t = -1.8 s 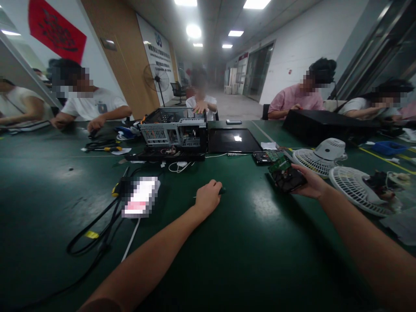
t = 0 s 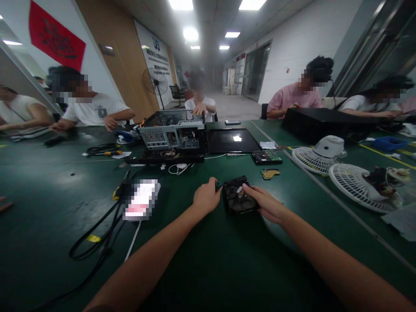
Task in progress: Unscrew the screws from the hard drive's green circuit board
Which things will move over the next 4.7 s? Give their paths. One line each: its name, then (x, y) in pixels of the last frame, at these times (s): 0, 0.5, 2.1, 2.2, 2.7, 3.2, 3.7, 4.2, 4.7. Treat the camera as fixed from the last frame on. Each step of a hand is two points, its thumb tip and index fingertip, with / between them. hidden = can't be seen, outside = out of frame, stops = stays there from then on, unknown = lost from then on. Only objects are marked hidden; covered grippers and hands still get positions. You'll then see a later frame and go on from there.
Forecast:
black hard drive: (239, 196) (227, 201) (228, 200) (230, 201) (228, 196) (232, 195) (229, 197) stops
green circuit board: (270, 174) (270, 174) hidden (286, 165) (276, 168) (284, 171) (272, 171) (262, 180) (263, 176)
green-handled screwdriver: (216, 185) (216, 184) hidden hidden (213, 192) (215, 192) (216, 193) (249, 240) (265, 240)
left hand: (221, 189)/(217, 183) (222, 186)/(218, 185) (233, 214)/(218, 189) (229, 222)/(221, 184) (215, 209)/(220, 176) (237, 214)/(223, 183) (219, 212)/(220, 178) (252, 245)/(258, 228) (267, 248)/(267, 235)
right hand: (243, 186)/(242, 189) (257, 196)/(257, 195) unknown

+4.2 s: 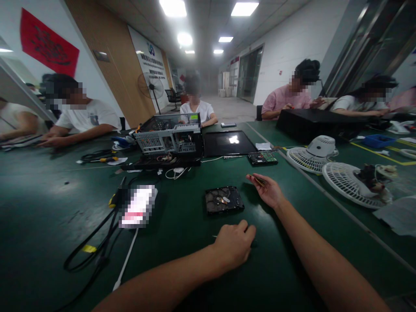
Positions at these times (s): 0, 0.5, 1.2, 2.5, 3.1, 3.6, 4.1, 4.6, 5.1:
black hard drive: (224, 200) (224, 200) (224, 200) (224, 199) (226, 200) (223, 201) (219, 199) (214, 197) (222, 199)
green circuit board: (257, 181) (258, 178) (247, 180) (238, 191) (236, 195) (234, 197) (234, 195) (235, 193) (235, 191)
green-handled screwdriver: (246, 242) (261, 240) (255, 236) (230, 188) (230, 189) (225, 182) (244, 181) (272, 174) (267, 177)
left hand: (249, 246)/(254, 230) (264, 248)/(263, 235) (255, 241)/(255, 230) (233, 196)/(232, 190) (233, 197)/(231, 191) (229, 187)/(226, 184) (254, 184)/(257, 176) (258, 192)/(248, 179) (252, 213)/(245, 195)
right hand: (259, 175)/(259, 172) (258, 175)/(258, 171) (247, 180)/(251, 168) (239, 198)/(239, 176) (239, 196)/(239, 179) (240, 193)/(239, 184) (243, 194)/(242, 182) (265, 175)/(266, 169) (266, 177)/(265, 173)

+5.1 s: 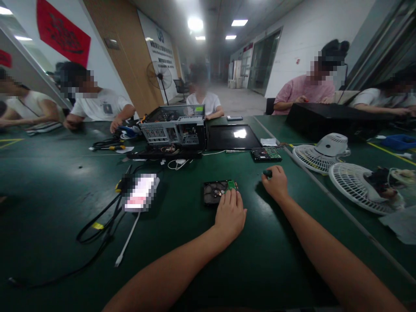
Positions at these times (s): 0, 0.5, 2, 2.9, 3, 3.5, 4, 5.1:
black hard drive: (220, 192) (220, 192) (227, 188) (225, 187) (225, 187) (226, 188) stops
green circuit board: (231, 185) (231, 185) (242, 189) (241, 190) (241, 190) stops
green-handled screwdriver: (267, 174) (265, 178) (266, 181) (251, 185) (251, 186) (254, 184) (257, 179) (266, 173)
left hand: (246, 208)/(241, 191) (239, 203)/(238, 190) (242, 207)/(245, 195) stops
right hand: (266, 174)/(265, 170) (264, 179)/(263, 172) (265, 182)/(265, 180) (247, 185)/(245, 183) (246, 185)/(245, 184) (249, 183)/(248, 183) (254, 179)/(253, 174) (259, 174)/(267, 161)

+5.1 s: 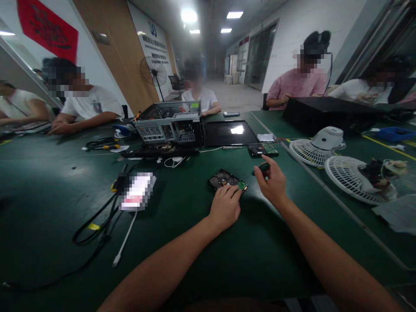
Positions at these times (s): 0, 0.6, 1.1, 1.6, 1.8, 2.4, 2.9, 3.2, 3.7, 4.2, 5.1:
green-handled screwdriver: (263, 167) (260, 169) (258, 171) (254, 171) (252, 173) (253, 168) stops
right hand: (256, 169)/(263, 155) (255, 170)/(259, 155) (253, 171)/(258, 156) (253, 173)/(255, 155) (257, 172)/(257, 155) (250, 174)/(255, 159) (250, 173)/(258, 160) stops

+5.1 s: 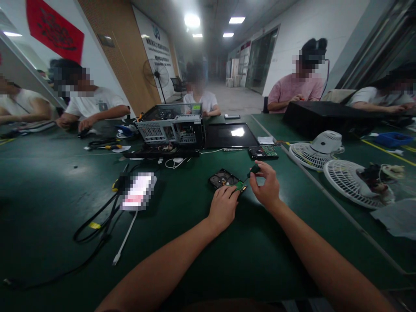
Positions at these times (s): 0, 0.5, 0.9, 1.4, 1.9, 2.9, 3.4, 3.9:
right hand: (251, 175)/(259, 164) (252, 175)/(257, 164) (247, 177)/(253, 165) (254, 166)/(250, 160) (252, 163)/(248, 161) (251, 165)/(249, 163) (255, 163)/(248, 163) (254, 165)/(248, 164)

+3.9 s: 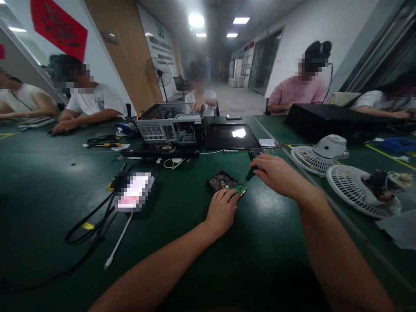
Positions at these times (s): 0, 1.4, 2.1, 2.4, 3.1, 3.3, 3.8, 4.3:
right hand: (256, 169)/(249, 168) (250, 167)/(247, 168) (247, 167)/(250, 169) (247, 166)/(248, 168) (251, 167)/(252, 166) (250, 167)/(251, 166) (255, 165)/(250, 163) (250, 167)/(252, 166)

